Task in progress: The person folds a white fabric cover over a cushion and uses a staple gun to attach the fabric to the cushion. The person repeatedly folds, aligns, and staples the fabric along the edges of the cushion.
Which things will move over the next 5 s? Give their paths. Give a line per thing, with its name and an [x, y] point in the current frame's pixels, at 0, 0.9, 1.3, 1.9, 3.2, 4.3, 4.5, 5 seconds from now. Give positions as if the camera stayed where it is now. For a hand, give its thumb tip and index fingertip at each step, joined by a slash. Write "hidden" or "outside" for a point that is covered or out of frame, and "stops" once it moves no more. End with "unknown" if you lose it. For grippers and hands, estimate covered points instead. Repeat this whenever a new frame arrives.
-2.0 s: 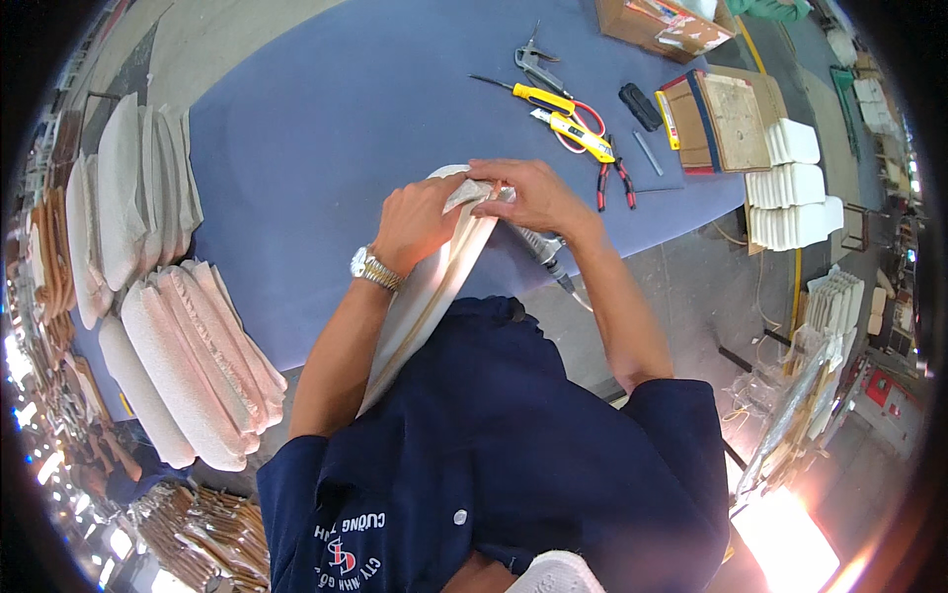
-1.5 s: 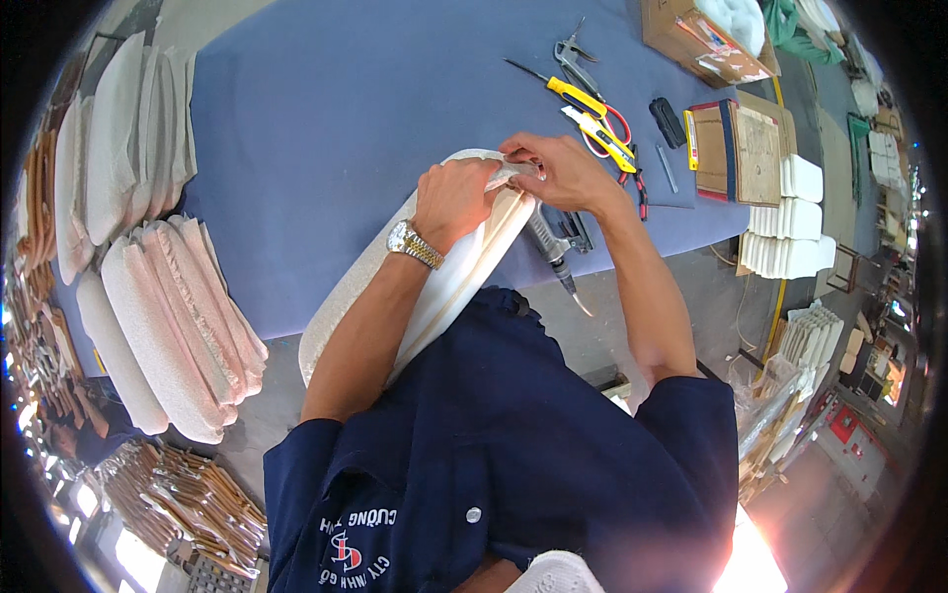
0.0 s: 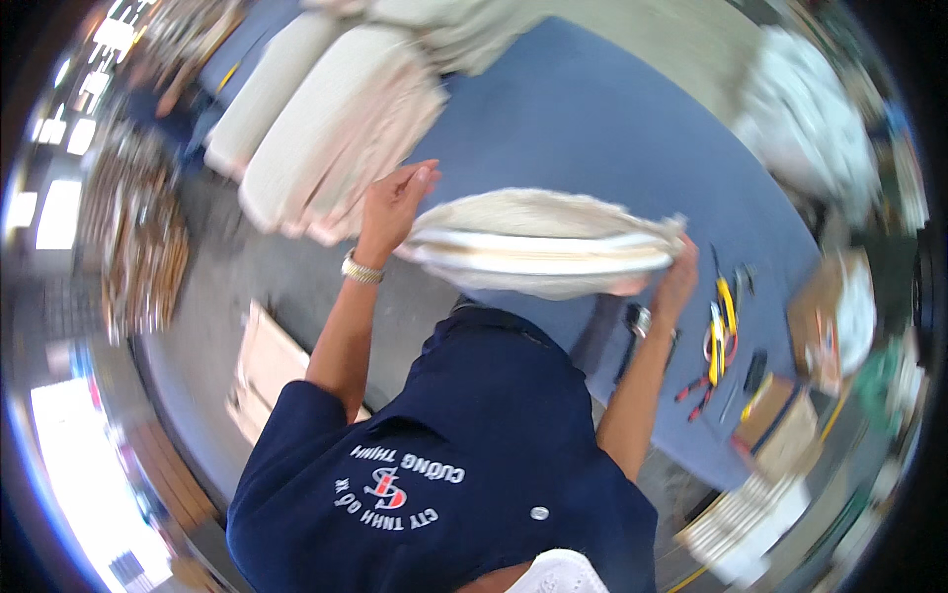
cushion with off-white fabric cover: [541, 245] [543, 248] [539, 249] [541, 258] [539, 264] [526, 252] [505, 220] [502, 240]
left hand: [424, 174]/[432, 167] [415, 241]/[417, 216] [415, 243]/[417, 223] [412, 226]/[430, 234] [408, 236]/[435, 239] [422, 216]/[426, 183] [398, 166]/[405, 135] [403, 172]/[418, 188]
right hand: [687, 245]/[673, 231] [702, 257]/[690, 244] [699, 254]/[684, 240] [698, 270]/[682, 253] [689, 269]/[682, 255] [684, 307]/[688, 291] [664, 285]/[690, 269] [649, 269]/[626, 261]

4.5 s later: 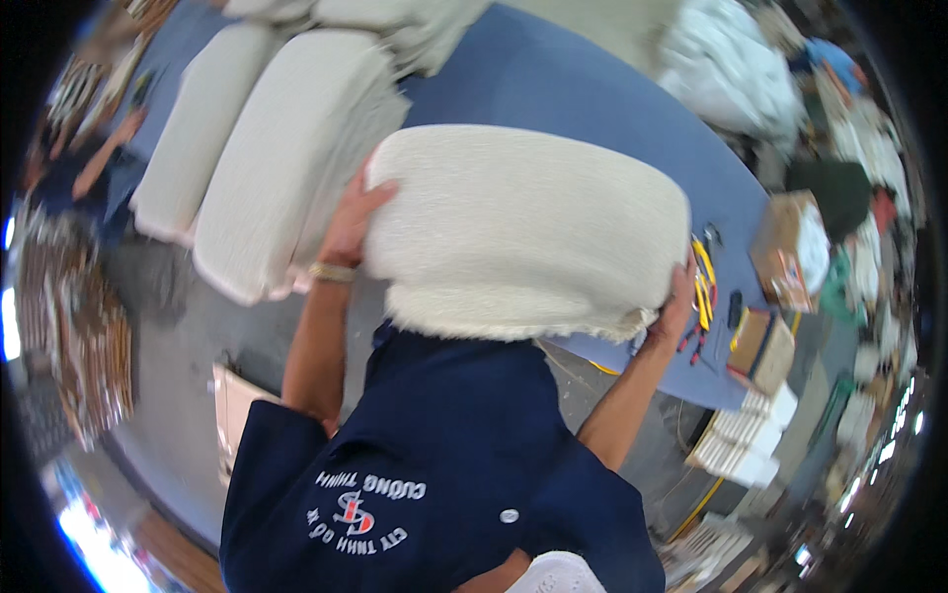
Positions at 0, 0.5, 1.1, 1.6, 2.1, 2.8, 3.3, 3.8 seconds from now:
cushion with off-white fabric cover: [526, 230] [506, 244] [507, 237] [541, 239] [523, 121] [469, 172] [460, 147] [522, 170]
left hand: [397, 186]/[389, 146] [376, 186]/[395, 201] [369, 186]/[391, 195] [375, 185]/[400, 189] [554, 18]/[582, 14] [425, 87]/[440, 37] [450, 67]/[452, 36] [450, 191]/[437, 118]
right hand: [674, 268]/[686, 246] [650, 251]/[622, 244] [649, 270]/[630, 252] [706, 259]/[683, 233] [500, 101]/[528, 44] [523, 269]/[515, 279] [479, 223]/[500, 211] [561, 266]/[563, 244]

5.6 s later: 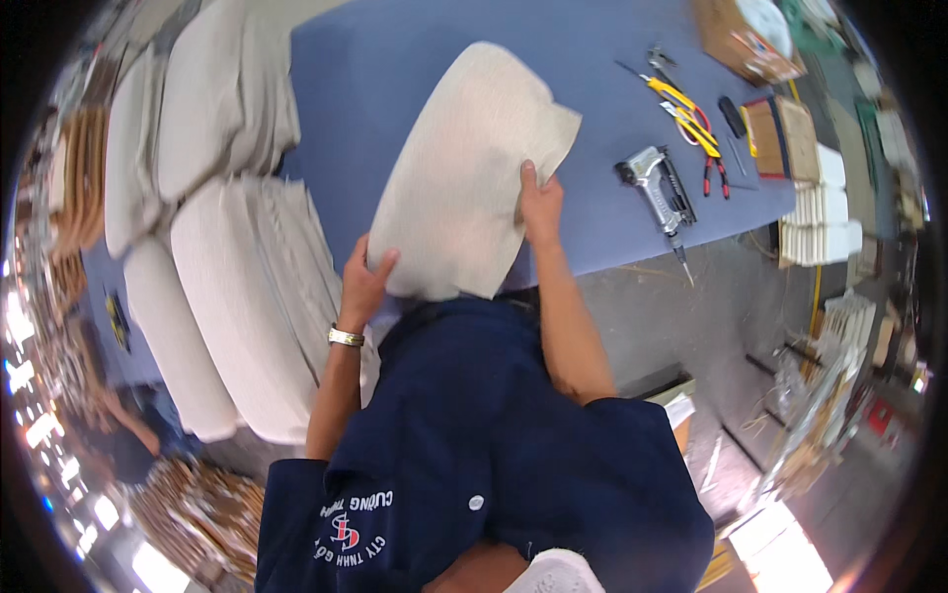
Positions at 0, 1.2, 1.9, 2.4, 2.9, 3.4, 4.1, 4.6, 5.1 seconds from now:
cushion with off-white fabric cover: [467, 178] [508, 213] [489, 243] [472, 235] [457, 222] [459, 207] [504, 244] [498, 249] [495, 243]
left hand: [397, 252]/[380, 225] [442, 287]/[448, 272] [493, 310]/[453, 292] [475, 306]/[445, 295] [457, 304]/[429, 289] [442, 311]/[422, 286] [511, 321]/[496, 310] [513, 315]/[470, 306] [507, 315]/[473, 296]
right hand: [524, 167]/[523, 174] [482, 275]/[507, 285] [473, 291]/[504, 305] [448, 271]/[480, 291] [410, 260]/[442, 278] [406, 259]/[439, 280] [490, 294]/[521, 306] [498, 300]/[529, 314] [506, 296]/[523, 305]

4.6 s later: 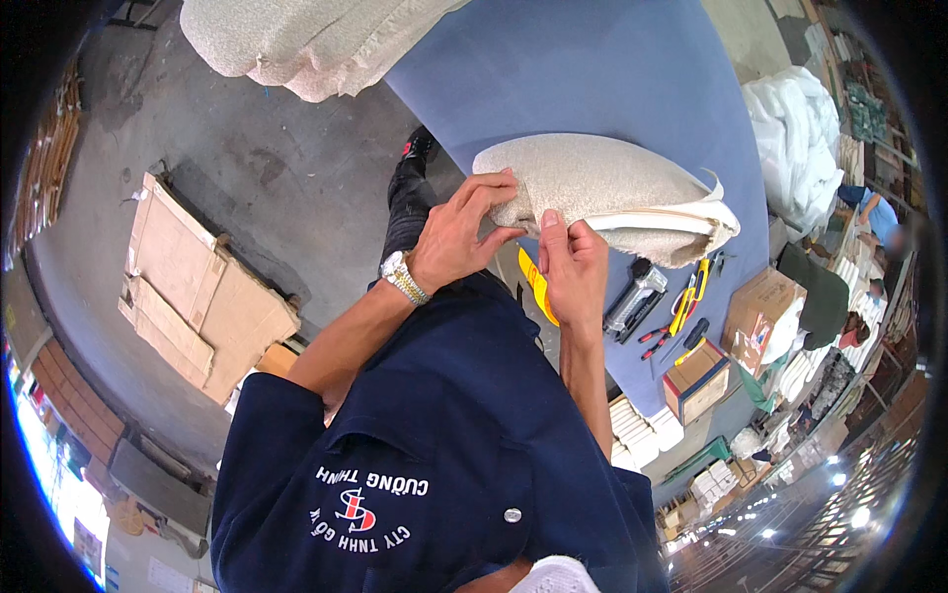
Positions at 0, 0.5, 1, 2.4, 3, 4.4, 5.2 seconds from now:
cushion with off-white fabric cover: [604, 193] [603, 187] [615, 181] [608, 170] [606, 172] [613, 194] [609, 185]
silver pneumatic staple gun: [637, 301] [637, 301] [637, 301] [637, 301] [637, 301] [558, 277] [544, 270]
left hand: [515, 233]/[517, 182] [519, 227]/[535, 182] [518, 219]/[537, 199] [510, 197]/[535, 165] [525, 197]/[522, 135] [519, 209]/[532, 156] [496, 218]/[541, 161]
right hand: [548, 212]/[542, 250] [547, 218]/[533, 239] [574, 189]/[561, 226] [535, 199]/[529, 202] [522, 203]/[510, 205] [523, 285]/[541, 275] [511, 278]/[529, 258]

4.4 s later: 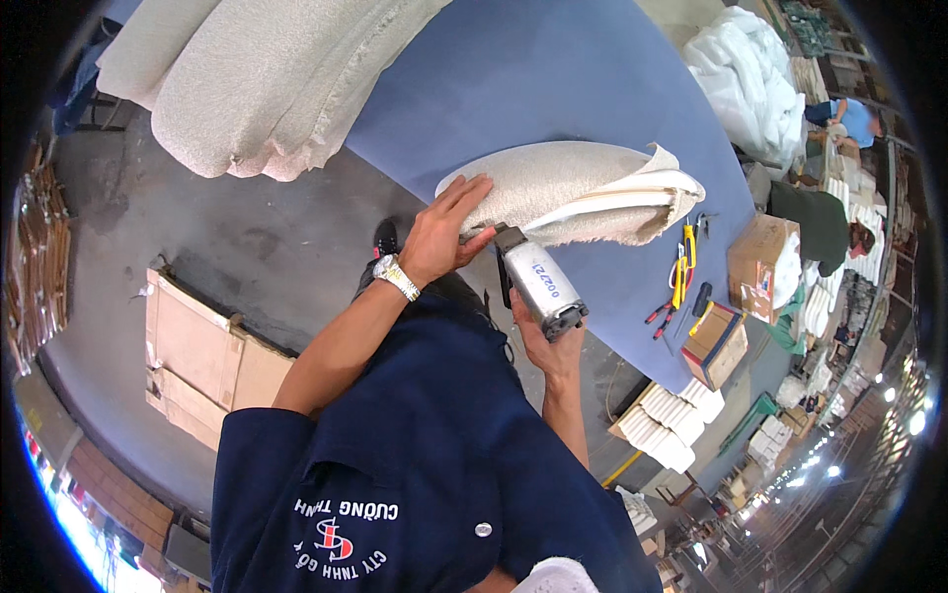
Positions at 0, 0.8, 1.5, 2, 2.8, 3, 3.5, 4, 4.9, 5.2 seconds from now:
cushion with off-white fabric cover: [570, 193] [564, 186] [581, 177] [567, 185] [570, 214] [574, 212] [582, 245] [619, 230] [631, 227] [634, 226]
silver pneumatic staple gun: [539, 283] [522, 274] [543, 269] [622, 281] [655, 284] stops
left hand: [490, 231]/[488, 181] [472, 245]/[496, 183] [477, 210]/[492, 156] [455, 236]/[462, 178] [428, 281]/[463, 233] [432, 278]/[468, 230] [460, 314]/[454, 245] [589, 257]/[636, 225] [585, 258]/[634, 240] [597, 256]/[640, 243]
right hand: [510, 298]/[524, 285] [497, 294]/[509, 273] [514, 281]/[534, 259] [638, 259]/[645, 250] [637, 241]/[636, 248] [645, 239]/[636, 242] [648, 262]/[640, 271] [649, 250]/[643, 256] [652, 255]/[650, 265] [654, 253]/[652, 263]

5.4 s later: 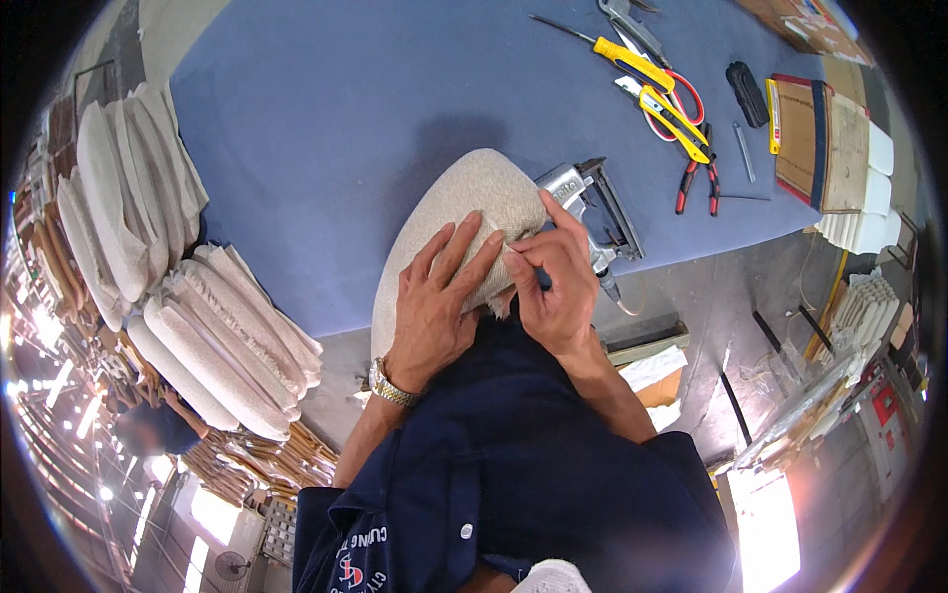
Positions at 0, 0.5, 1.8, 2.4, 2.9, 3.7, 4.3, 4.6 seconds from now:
cushion with off-white fabric cover: [452, 248] [455, 248] [456, 257] [438, 277] [439, 282] stops
left hand: [462, 305]/[496, 235] [466, 303]/[496, 227] [510, 253]/[466, 182] [526, 255]/[479, 194] [533, 255]/[487, 196] [535, 254]/[491, 209] [522, 252]/[493, 216] [522, 253]/[488, 205]
right hand: [506, 252]/[523, 262] [519, 238]/[531, 254] [518, 232]/[524, 241] [559, 246]/[541, 174] [559, 250]/[513, 214] [558, 240]/[511, 209] [545, 233]/[506, 214] [545, 235]/[512, 222]

